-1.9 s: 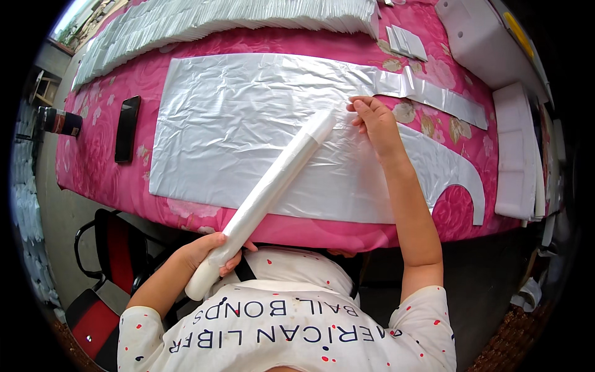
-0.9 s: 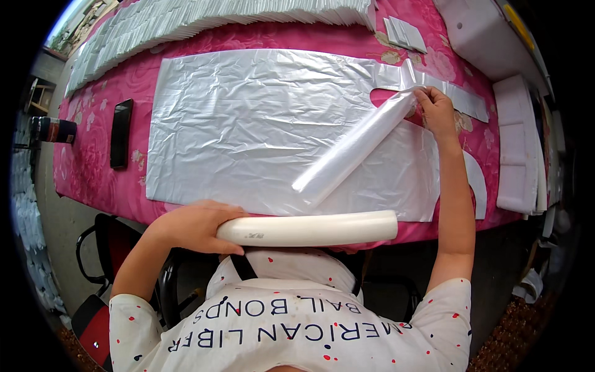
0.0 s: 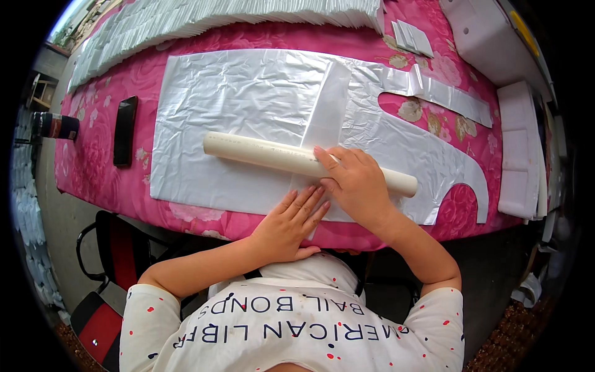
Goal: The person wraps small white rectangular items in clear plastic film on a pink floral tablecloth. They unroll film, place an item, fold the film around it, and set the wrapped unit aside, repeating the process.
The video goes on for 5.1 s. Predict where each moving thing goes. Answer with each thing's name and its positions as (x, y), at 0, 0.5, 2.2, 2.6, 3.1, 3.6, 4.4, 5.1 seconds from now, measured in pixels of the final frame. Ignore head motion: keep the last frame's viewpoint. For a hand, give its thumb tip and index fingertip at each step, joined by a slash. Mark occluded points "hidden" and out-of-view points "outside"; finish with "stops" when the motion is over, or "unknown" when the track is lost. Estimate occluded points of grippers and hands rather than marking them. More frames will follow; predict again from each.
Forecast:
cream plastic pipe: (311, 163) (362, 154) (320, 93) stops
folded white plastic bag: (318, 139) (314, 157) (317, 139) (317, 142) (317, 157) (314, 169) (316, 152) (313, 141)
left hand: (320, 250)/(325, 203) (297, 245)/(324, 215) (306, 189)/(304, 144) (314, 194)/(314, 153) (298, 189)/(315, 169) (292, 190)/(305, 164) (335, 181)/(319, 128) (262, 215)/(268, 203)
right hand: (327, 178)/(324, 148) (387, 178)/(387, 148) (325, 162)/(331, 173) (328, 172)/(328, 139) (335, 171)/(322, 157) (333, 183)/(325, 175) (328, 156)/(330, 167) (284, 163)/(288, 128)

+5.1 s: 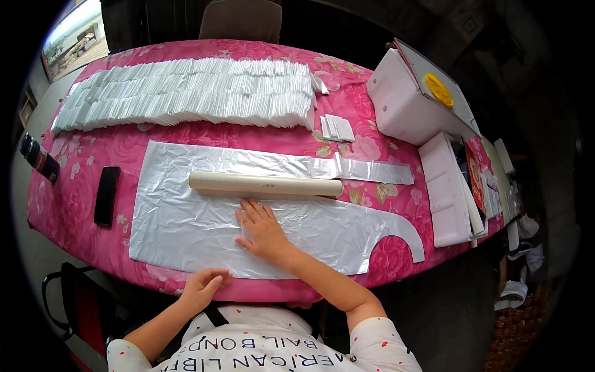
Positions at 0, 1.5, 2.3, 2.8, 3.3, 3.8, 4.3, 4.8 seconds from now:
folded white plastic bag: (258, 221) (350, 134) stops
folded white plastic bag: (320, 85) (320, 85) (301, 129) (247, 243) (252, 243) (247, 242) (255, 238) (257, 230)
left hand: (222, 280)/(226, 271) (193, 271)/(187, 250) (207, 259)/(203, 234) (235, 246)/(237, 243) (242, 268)/(235, 237) (238, 273)/(235, 245) (239, 286)/(239, 263) (245, 295)/(248, 262)
right hand: (236, 239)/(238, 212) (330, 109)/(339, 99) (319, 134)/(311, 136) (262, 236)/(255, 238) (266, 237)/(263, 231) (269, 256)/(266, 234) (290, 213)/(290, 205) (261, 249)/(255, 234)

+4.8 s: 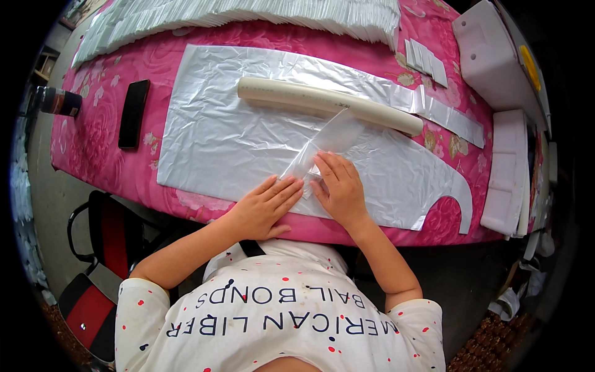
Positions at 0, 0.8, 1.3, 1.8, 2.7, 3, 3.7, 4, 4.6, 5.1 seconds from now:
folded white plastic bag: (318, 154) (318, 163) (323, 166) (323, 167) (323, 166) (326, 165) (328, 168) (321, 191) (324, 178) (323, 176)
left hand: (289, 228)/(300, 190) (287, 239)/(293, 206) (287, 241)/(304, 205) (285, 235)/(298, 198) (287, 242)/(300, 203) (288, 230)/(304, 196) (297, 209)/(301, 201) (291, 233)/(315, 210) (304, 192)/(303, 157) (316, 197)/(321, 152)
right hand: (319, 178)/(315, 160) (278, 208)/(268, 176) (293, 210)/(296, 168) (294, 215)/(295, 173) (304, 188)/(300, 151) (334, 159)/(336, 124) (334, 194)/(324, 178) (326, 211)/(318, 202) (330, 188)/(335, 198) (328, 186)/(334, 196)

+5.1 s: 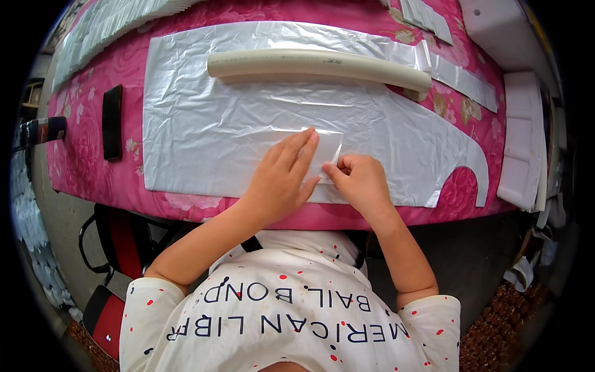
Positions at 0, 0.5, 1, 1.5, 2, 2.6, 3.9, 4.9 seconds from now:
cream plastic pipe: (321, 64) (321, 64) (321, 64) (321, 64) (321, 64) (326, 64) (376, 167) (363, 162)
folded white plastic bag: (319, 156) (321, 159) (312, 143) (247, 191) (442, 28) stops
white plastic apron-shaped sheet: (282, 110) (282, 110) (282, 110) (282, 110) (282, 110) (282, 110) (383, 139) (357, 126)
left hand: (314, 180)/(312, 130) (340, 196)/(326, 132) (252, 213)/(257, 200) (236, 225)/(236, 221) (254, 204)/(255, 182) (263, 192)/(268, 166) (379, 201)/(388, 159) (341, 160)/(353, 125)
right hand: (327, 166)/(335, 176) (333, 181)/(346, 180) (278, 173)/(283, 131) (243, 222)/(237, 208) (448, 34)/(447, 32) (373, 76)/(377, 51) (435, 176)/(441, 173) (341, 238)/(351, 230)

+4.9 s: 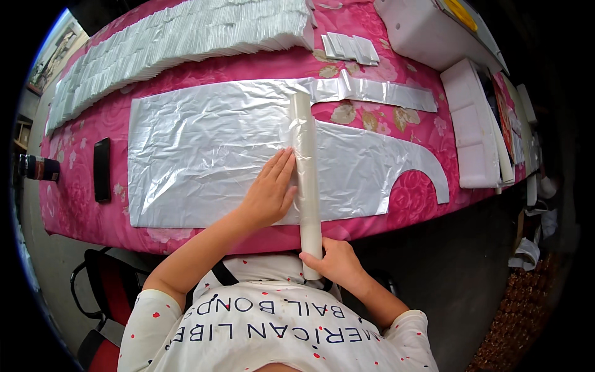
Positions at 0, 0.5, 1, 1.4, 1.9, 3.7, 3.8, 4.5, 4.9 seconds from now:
cream plastic pipe: (307, 186) (303, 182) (306, 185) (306, 185) (306, 185) (148, 193) (151, 191) (229, 224) (232, 229)
white plastic apron-shaped sheet: (300, 158) (297, 155) (302, 156) (303, 156) (303, 158) (157, 152) (159, 150) (245, 192) (268, 172)
left hand: (288, 188)/(292, 157) (290, 190)/(289, 158) (292, 191)/(292, 158) (292, 190)/(292, 159) (291, 181)/(291, 148) (141, 264)/(181, 238) (145, 264)/(188, 240) (210, 264)/(228, 264) (213, 269)/(224, 267)
right hand: (301, 257)/(313, 251) (301, 106)/(298, 122) (440, 92)/(433, 80) (230, 68)/(224, 74) (188, 181)/(183, 152) (130, 150)/(138, 137) (133, 148)/(141, 135) (275, 135)/(276, 138) (310, 115)/(311, 120)

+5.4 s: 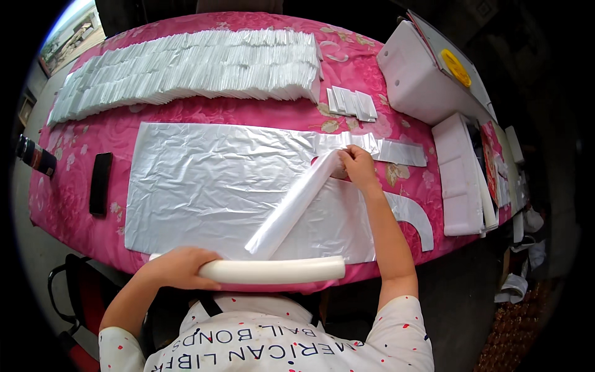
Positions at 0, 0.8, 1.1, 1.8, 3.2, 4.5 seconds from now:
cream plastic pipe: (246, 271) (263, 216) (357, 176) (274, 162) stops
white plastic apron-shaped sheet: (295, 204) (269, 207) (269, 209) (267, 219) (268, 203) (266, 222)
left hand: (218, 289)/(219, 266) (273, 298)/(279, 259) (265, 297)/(280, 262) (266, 291)/(285, 276) (271, 256)/(266, 219) (252, 238)/(246, 212)
right hand: (340, 152)/(340, 154) (283, 232)/(279, 207) (360, 201)/(365, 178) (296, 173)/(285, 153) (275, 223)/(280, 225) (276, 228)/(278, 233)

